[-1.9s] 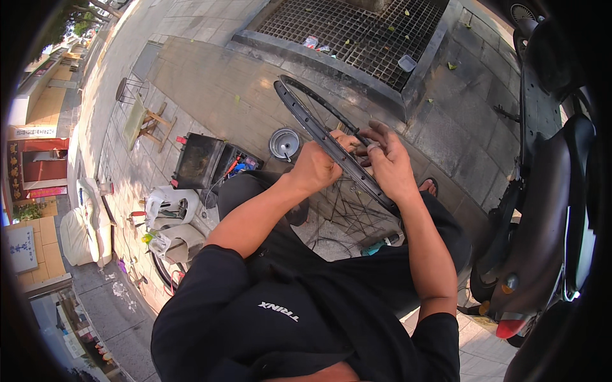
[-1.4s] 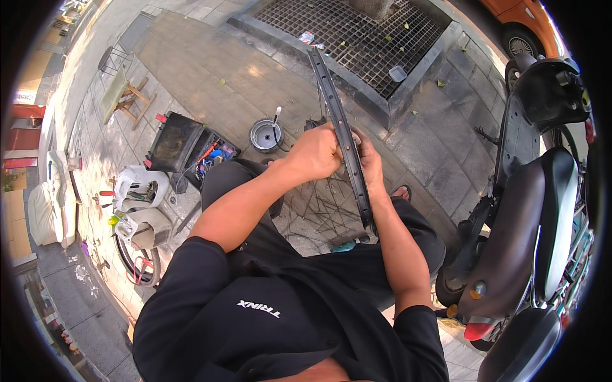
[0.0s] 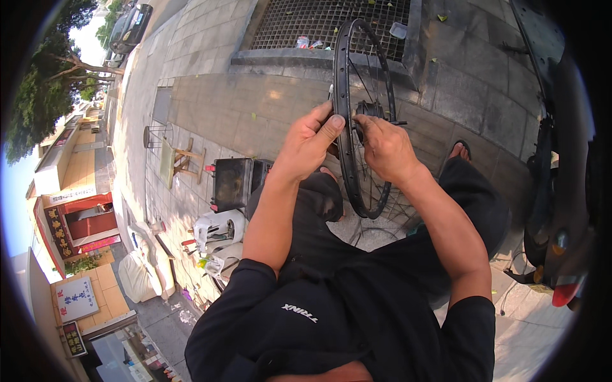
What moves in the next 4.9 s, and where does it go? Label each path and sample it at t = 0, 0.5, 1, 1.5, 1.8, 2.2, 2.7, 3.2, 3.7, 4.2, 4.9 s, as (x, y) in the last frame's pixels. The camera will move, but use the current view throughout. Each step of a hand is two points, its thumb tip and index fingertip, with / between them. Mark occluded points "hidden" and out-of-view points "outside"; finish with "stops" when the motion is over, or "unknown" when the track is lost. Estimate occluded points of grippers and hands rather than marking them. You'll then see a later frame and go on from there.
black bicycle wheel rim with hub motor: (364, 117) (361, 116) (366, 115) (364, 115) (366, 113) (358, 118) (354, 119) (354, 121) (351, 129) (347, 109) (342, 107)
left hand: (339, 116)/(349, 110) (333, 109)/(343, 100) (336, 103)/(345, 92) (340, 102)/(349, 94) (350, 112)/(350, 103) (360, 147)/(350, 119) (360, 157)/(362, 126) (362, 160)/(361, 126) (346, 156)/(346, 128) (321, 130)/(322, 104) (324, 126)/(320, 108)
right hand: (371, 136)/(358, 117) (369, 140)/(358, 122) (366, 144)/(359, 125) (367, 142)/(359, 127) (368, 143)/(360, 127) (355, 145)/(352, 130) (352, 146)/(346, 130) (368, 126)/(365, 109) (434, 135)/(441, 137) (401, 188)/(405, 186) (402, 197)/(403, 192)

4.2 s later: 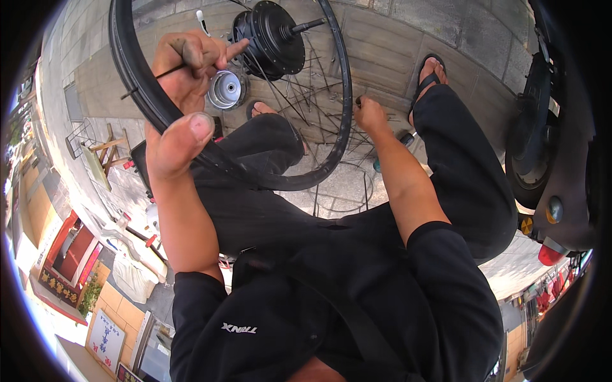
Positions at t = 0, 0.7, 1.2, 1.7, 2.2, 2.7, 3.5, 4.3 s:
black bicycle wheel rim with hub motor: (253, 53) (242, 53) (320, 49) (327, 50) (327, 45) stops
small metal spoke nipple: hidden hidden hidden (448, 76) (416, 64) (415, 62) (416, 62) hidden
left hand: (205, 128)/(200, 59) (208, 117)/(200, 66) (403, 137)/(380, 76) (437, 126)/(421, 53) (448, 123)/(418, 51) (450, 120)/(420, 52) (450, 121)/(416, 55) (454, 122)/(423, 57)
right hand: (358, 108)/(362, 104) (361, 118)/(361, 112) (430, 46)/(432, 40) (460, 96)/(456, 52) (441, 81)/(429, 57) (445, 73)/(433, 49) (448, 75)/(431, 47) (405, 58)/(482, 85)

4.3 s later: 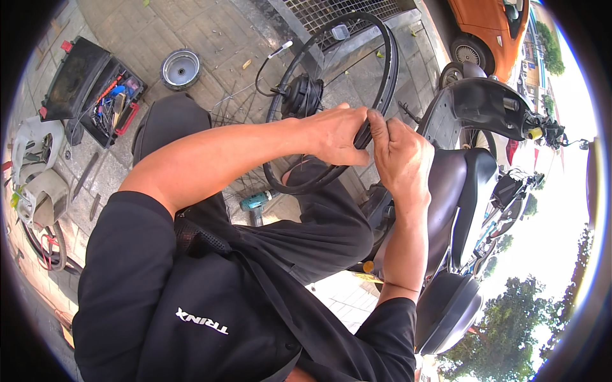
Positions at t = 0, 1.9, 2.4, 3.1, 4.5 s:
black bicycle wheel rim with hub motor: (321, 99) (314, 100) (325, 136) (328, 125) (314, 95)
left hand: (363, 157)/(355, 130) (363, 155)/(354, 128) (362, 158)/(364, 145) (327, 135)/(337, 105) (306, 86)/(312, 59)
right hand: (374, 122)/(390, 139) (372, 124)/(383, 135) (375, 131)/(387, 139) (270, 173)/(270, 171) (307, 135)/(303, 138)

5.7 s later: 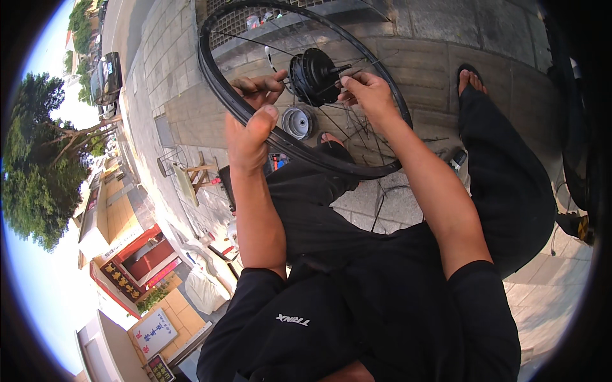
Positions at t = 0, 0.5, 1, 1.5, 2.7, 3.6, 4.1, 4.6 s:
black bicycle wheel rim with hub motor: (308, 82) (306, 83) (306, 84) (308, 87) (311, 84) (294, 65) (312, 61) (379, 60)
thin black wheel spoke: (350, 76) (346, 71) (342, 92) (344, 83) (312, 102) hidden hidden hidden
left hand: (272, 110)/(257, 83) (280, 105)/(263, 81) (286, 101)/(271, 75) (301, 89)/(286, 71) (299, 119)/(299, 116) (358, 93)/(355, 83) (368, 94)/(369, 79) (431, 107)/(434, 84)
right hand: (344, 80)/(341, 82) (345, 71)/(346, 79) (337, 95)/(344, 103) (347, 87)/(357, 90) (341, 83)/(354, 72) (286, 40)/(309, 43) (296, 8)/(295, 11) outside

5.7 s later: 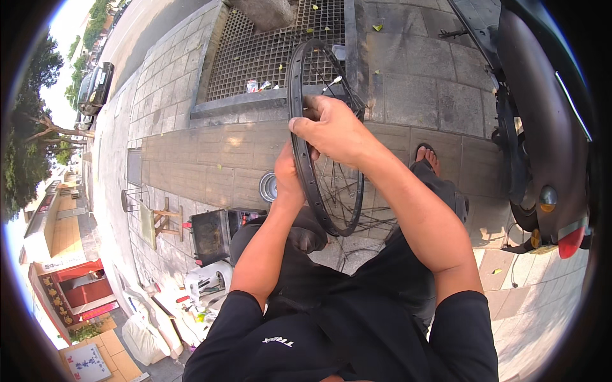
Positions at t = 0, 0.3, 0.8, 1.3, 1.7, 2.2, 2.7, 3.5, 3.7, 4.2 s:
black bicycle wheel rim with hub motor: (328, 136) (330, 147) (338, 149) (358, 156) (356, 156) (355, 151) (329, 143) (335, 143) (336, 143) (340, 136)
thin black wheel spoke: hidden hidden hidden hidden hidden hidden (322, 128) (304, 133) (305, 133) hidden
left hand: (311, 148)/(313, 150) (299, 147)/(301, 148) (326, 140)/(332, 133) (322, 140)/(324, 131) (307, 137)/(308, 131) (321, 145)/(304, 121) (297, 158)/(290, 134) (294, 157)/(290, 134) (296, 158)/(292, 134) (307, 172)/(304, 140)
right hand: (294, 111)/(296, 119) (289, 129)/(292, 125) (329, 108)/(325, 118) (336, 152)/(336, 142) (316, 149)/(322, 148) (314, 154)/(313, 142) (328, 149)/(313, 125) (319, 152)/(305, 128) (320, 152)/(306, 128) (312, 149)/(310, 143)

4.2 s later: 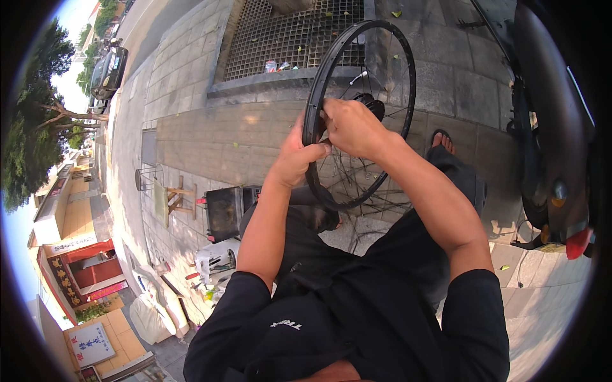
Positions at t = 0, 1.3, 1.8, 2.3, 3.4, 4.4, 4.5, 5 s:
black bicycle wheel rim with hub motor: (361, 113) (352, 126) (353, 125) (353, 127) (338, 119) (366, 129) (366, 129) (376, 129)
left hand: (327, 146)/(325, 115) (355, 165)/(356, 134) (362, 166)/(360, 137) (342, 164)/(344, 133) (336, 144)/(338, 116) (408, 150)/(394, 121) (408, 150)/(395, 121) (421, 154)/(407, 123)
right hand: (333, 125)/(330, 119) (364, 92)/(355, 74) (368, 87)/(339, 66) (416, 123)/(421, 119) (401, 195)/(402, 191) (388, 95)/(385, 89) (388, 95)/(386, 88) (392, 104)/(405, 101)

